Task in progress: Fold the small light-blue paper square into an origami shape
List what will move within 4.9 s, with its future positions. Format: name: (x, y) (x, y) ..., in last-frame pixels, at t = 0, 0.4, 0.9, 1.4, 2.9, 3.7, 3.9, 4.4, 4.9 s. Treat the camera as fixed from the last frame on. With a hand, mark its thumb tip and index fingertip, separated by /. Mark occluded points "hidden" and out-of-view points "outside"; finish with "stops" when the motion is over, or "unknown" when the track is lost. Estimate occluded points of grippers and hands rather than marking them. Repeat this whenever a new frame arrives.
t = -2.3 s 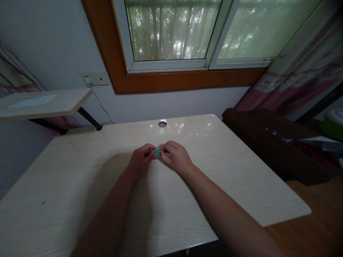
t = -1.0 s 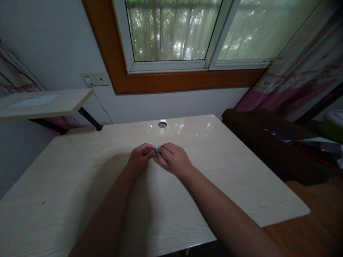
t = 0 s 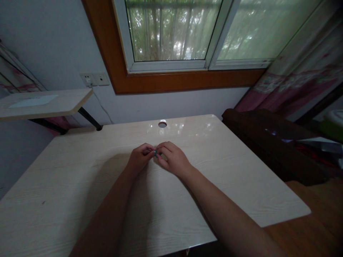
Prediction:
left hand: (156, 152)/(155, 151) (157, 152)/(155, 152) (157, 153)/(155, 152) (156, 151)/(155, 151) (156, 151)/(157, 143) (155, 151)/(155, 147) (155, 152)/(155, 147) (157, 153)/(155, 150) (153, 153)/(155, 151)
right hand: (159, 156)/(157, 155) (158, 155)/(157, 152) (160, 154)/(157, 152) (160, 150)/(160, 149) (160, 152)/(158, 151) (159, 152)/(159, 147) (159, 152)/(159, 146) (159, 151)/(160, 150) (161, 151)/(160, 150)

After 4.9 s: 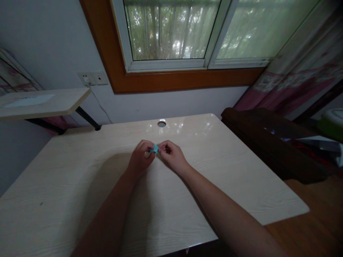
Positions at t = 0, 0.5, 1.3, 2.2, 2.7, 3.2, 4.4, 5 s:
left hand: (152, 153)/(155, 150) (153, 149)/(153, 150) (152, 147)/(153, 150) (153, 147)/(153, 154) (148, 144)/(152, 147) (154, 150)/(152, 149) (155, 154)/(155, 147) (149, 151)/(150, 146)

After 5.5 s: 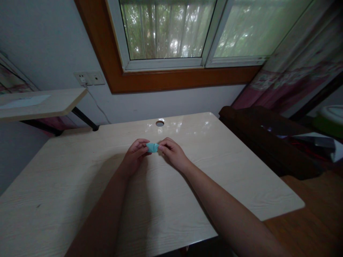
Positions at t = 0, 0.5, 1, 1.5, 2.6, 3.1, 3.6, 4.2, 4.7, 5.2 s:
left hand: (148, 149)/(148, 143) (148, 145)/(149, 144) (153, 151)/(152, 146) (154, 150)/(153, 150) (154, 151)/(152, 149) (154, 152)/(153, 141) (156, 154)/(156, 148) (151, 151)/(153, 148) stops

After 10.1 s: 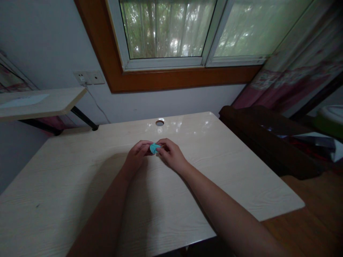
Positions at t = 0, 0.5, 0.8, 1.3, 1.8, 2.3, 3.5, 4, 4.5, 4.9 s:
left hand: (149, 146)/(152, 145) (154, 149)/(151, 148) (151, 145)/(148, 145) (152, 147)/(151, 147) (153, 149)/(152, 147) (154, 150)/(152, 145) (154, 149)/(153, 148) (153, 149)/(151, 148) (155, 150)/(154, 147) (152, 148)/(151, 146)
right hand: (158, 149)/(157, 146) (160, 146)/(163, 143) (156, 150)/(158, 145) (159, 147)/(157, 145) (158, 148)/(157, 147) (158, 149)/(156, 147) (162, 152)/(155, 152) (159, 150)/(157, 148) (160, 147)/(160, 143) (162, 143)/(160, 143)

